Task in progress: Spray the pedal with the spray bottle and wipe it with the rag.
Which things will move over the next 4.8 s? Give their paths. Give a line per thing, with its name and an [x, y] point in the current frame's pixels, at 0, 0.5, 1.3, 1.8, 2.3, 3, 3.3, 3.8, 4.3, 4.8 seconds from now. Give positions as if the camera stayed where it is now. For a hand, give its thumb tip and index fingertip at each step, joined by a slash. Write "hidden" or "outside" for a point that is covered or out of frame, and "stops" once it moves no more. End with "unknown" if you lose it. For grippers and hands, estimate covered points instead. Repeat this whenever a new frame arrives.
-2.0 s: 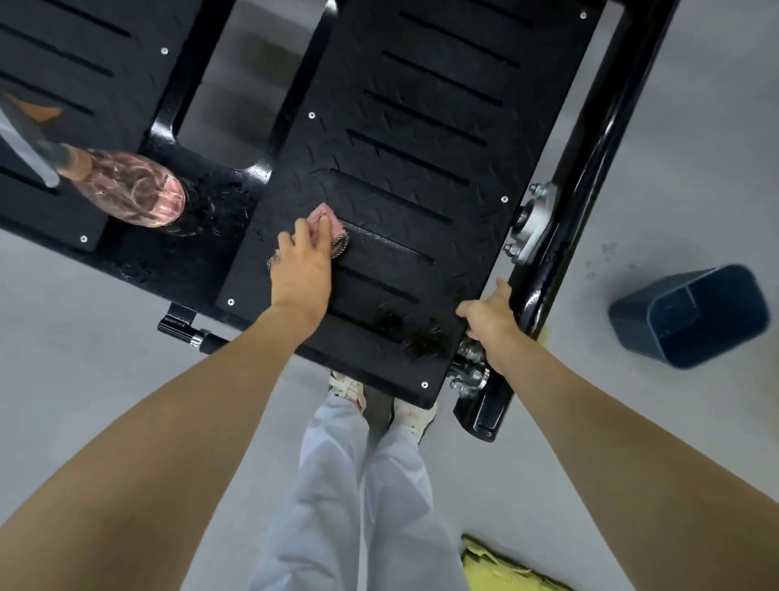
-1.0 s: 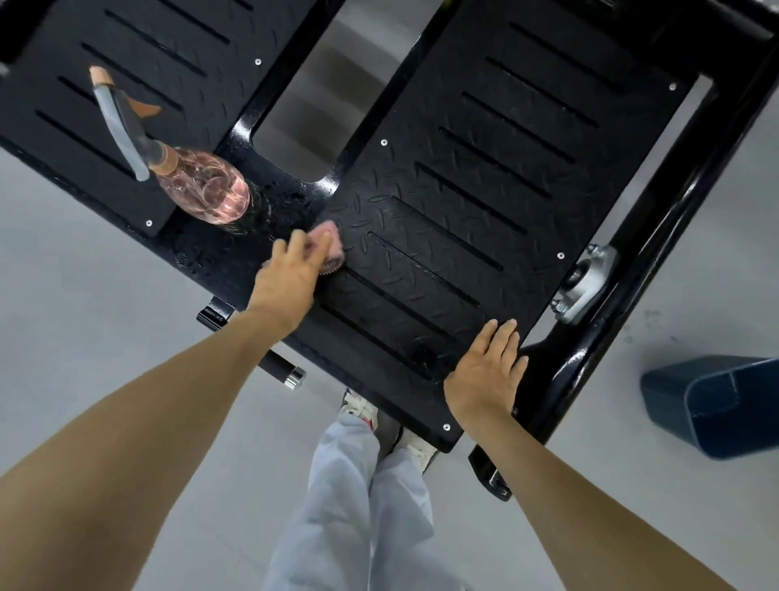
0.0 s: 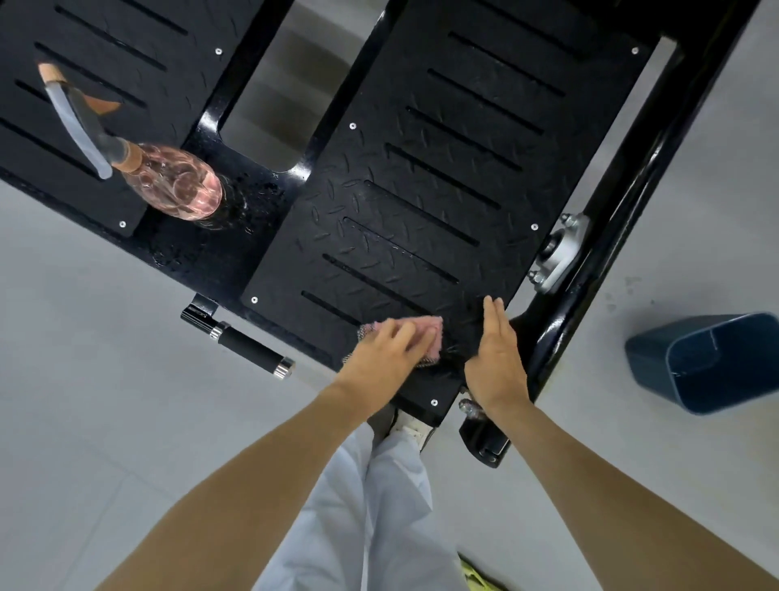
pink rag: [416, 338] [453, 352] [442, 388] [418, 403] [336, 329] [252, 300] [221, 283] [322, 362] [425, 427] [304, 307]
left hand: [394, 360]/[433, 316] [418, 375]/[465, 337] [398, 406]/[450, 378] [399, 449]/[432, 418] [314, 362]/[342, 313] [225, 337]/[248, 284] [200, 320]/[211, 268] [316, 397]/[311, 346] [394, 489]/[416, 424] [298, 346]/[297, 304]
right hand: [480, 357]/[490, 292] [502, 359]/[499, 294] [463, 378]/[490, 321] [450, 398]/[474, 337] [404, 408]/[431, 358] [351, 398]/[388, 357] [348, 398]/[383, 357] [388, 422]/[422, 380] [455, 432]/[467, 393] [447, 429]/[458, 379]

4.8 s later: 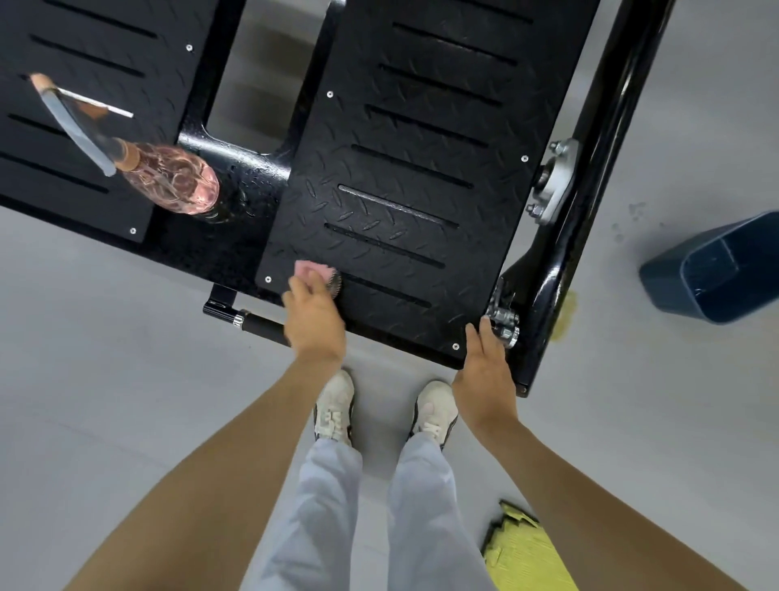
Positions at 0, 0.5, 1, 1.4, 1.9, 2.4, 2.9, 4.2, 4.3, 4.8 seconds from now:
pink rag: [316, 277] [423, 307] [309, 270] [398, 298] [353, 229] [425, 266] [387, 253] [449, 244] [457, 231] [407, 215]
left hand: [317, 314]/[310, 276] [397, 330]/[415, 296] [279, 289]/[309, 249] [388, 316]/[392, 290] [329, 255]/[345, 221] [411, 286]/[421, 241] [359, 267]/[390, 236] [425, 268]/[443, 229] [431, 258]/[450, 218] [378, 232]/[403, 198]
right hand: [473, 367]/[475, 320] [457, 362]/[465, 313] [437, 357]/[448, 309] [446, 352]/[460, 306] [460, 337]/[472, 287] [457, 329]/[468, 281] [452, 329]/[463, 279] [474, 317]/[488, 269] [478, 310]/[495, 263] [458, 277]/[481, 228]

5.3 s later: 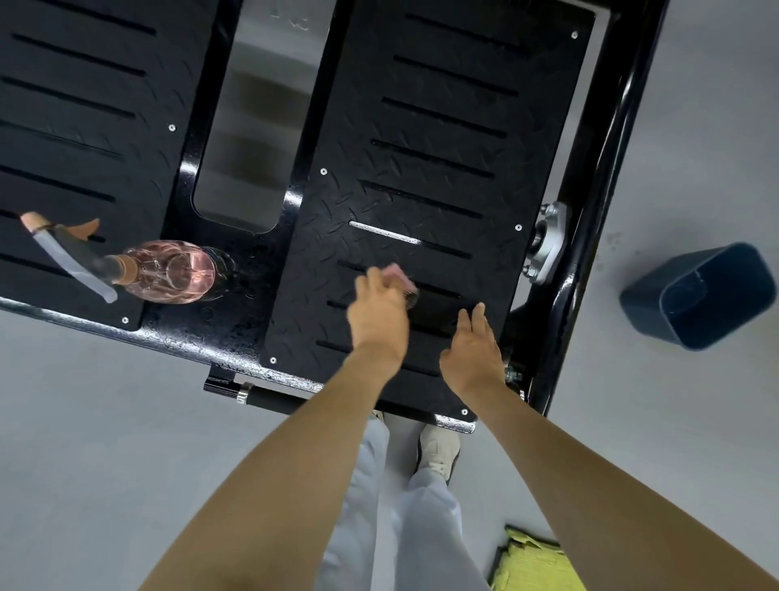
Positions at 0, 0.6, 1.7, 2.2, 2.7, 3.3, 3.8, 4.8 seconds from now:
pink rag: [398, 284] [405, 289] [438, 252] [422, 252] [374, 234] [472, 229] [424, 210] [482, 222]
left hand: [384, 305]/[386, 277] [375, 305]/[402, 267] [421, 269]/[426, 232] [394, 263]/[419, 232] [355, 257]/[366, 220] [442, 246]/[467, 214] [395, 229]/[420, 188] [465, 235]/[479, 199]
right hand: [451, 347]/[469, 304] [447, 341]/[463, 299] [474, 312]/[502, 274] [464, 314]/[490, 273] [457, 296]/[488, 256] [494, 290]/[512, 249] [477, 274]/[498, 221] [513, 239]/[530, 188]

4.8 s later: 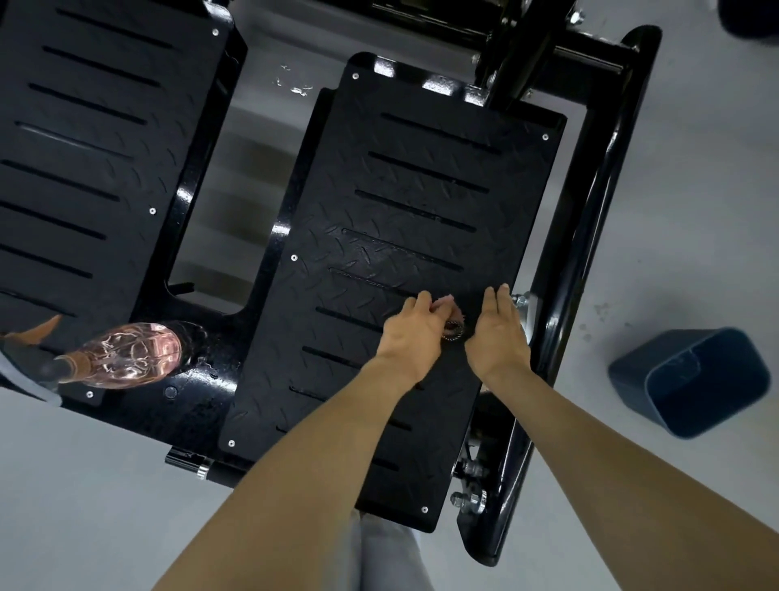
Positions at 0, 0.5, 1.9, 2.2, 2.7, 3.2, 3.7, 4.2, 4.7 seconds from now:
pink rag: [448, 316] [468, 278] [483, 230] [431, 220] [359, 197] [473, 232] [464, 190] [370, 162] [485, 197]
left hand: [430, 328]/[446, 291] [448, 292]/[465, 257] [465, 246]/[483, 213] [406, 230]/[430, 199] [339, 219]/[353, 184] [456, 242]/[473, 215] [443, 197]/[465, 168] [345, 179]/[367, 142] [468, 212]/[484, 176]
right hand: [478, 335]/[497, 283] [469, 341]/[483, 283] [482, 293]/[506, 249] [472, 288]/[496, 244] [465, 268]/[494, 230] [485, 278]/[514, 237] [471, 250]/[507, 215] [457, 230]/[519, 188] [467, 239]/[518, 188]

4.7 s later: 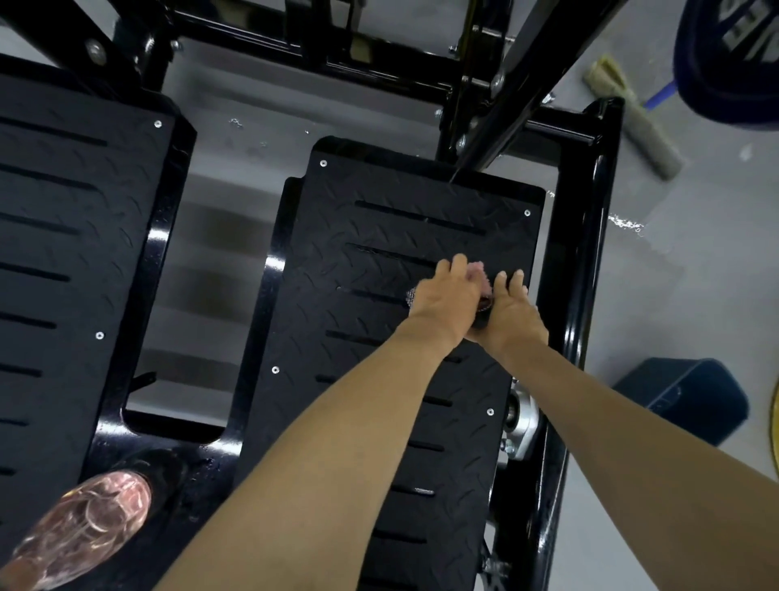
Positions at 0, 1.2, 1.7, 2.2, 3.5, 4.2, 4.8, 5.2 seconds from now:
pink rag: [476, 284] [488, 240] [363, 213] [344, 142] [500, 311] [472, 483] [466, 566] outside
left hand: [460, 301]/[472, 260] [466, 254]/[482, 216] [337, 231]/[359, 192] [340, 172]/[332, 156] [507, 342]/[532, 325] [474, 516]/[516, 479] outside/[495, 561] outside
right hand: [460, 327]/[506, 267] [468, 331]/[508, 268] [470, 334]/[505, 270] [470, 335]/[505, 271] [532, 414]/[538, 373] [528, 555]/[542, 497] outside/[536, 543] outside

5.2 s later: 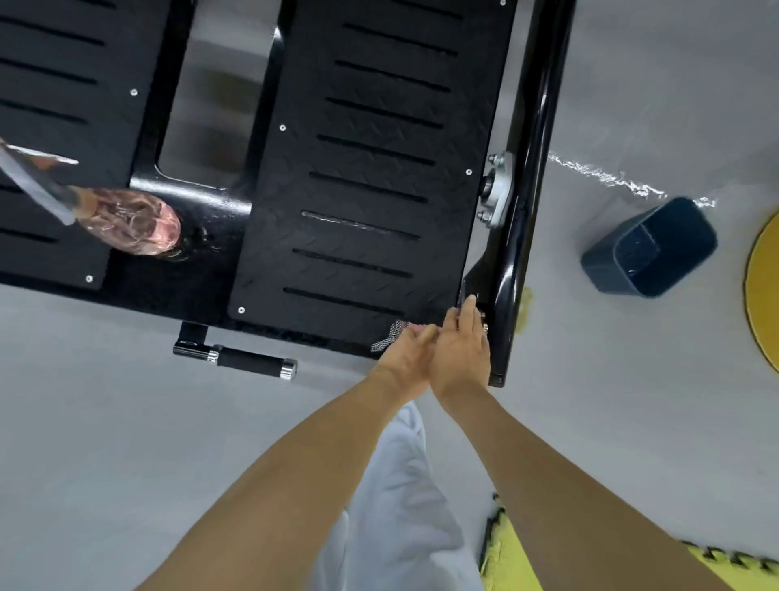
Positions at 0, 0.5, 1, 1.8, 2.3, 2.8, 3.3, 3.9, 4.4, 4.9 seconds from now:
pink rag: [408, 334] [366, 358] [224, 329] [260, 176] [288, 59] outside [281, 79] [227, 230] [123, 276] [214, 281]
pink spray bottle with gray head: [119, 218] [119, 218] [119, 218] [119, 218] [119, 218] [119, 218] [119, 218] [119, 218] [118, 213] [233, 204]
left hand: [427, 361]/[452, 332] [349, 378]/[388, 349] [195, 358]/[226, 315] [259, 216]/[254, 174] [281, 95]/[284, 65] outside [282, 118]/[268, 77] [233, 271]/[225, 224] [98, 317]/[115, 256] [204, 318]/[206, 260]
right hand: [442, 334]/[461, 299] [412, 368]/[422, 325] [364, 341]/[365, 290] [335, 201]/[343, 141] [358, 106]/[381, 66] [357, 111]/[377, 80] [335, 116]/[351, 77] [173, 238]/[183, 168] [59, 215]/[49, 206] [187, 193]/[204, 204]

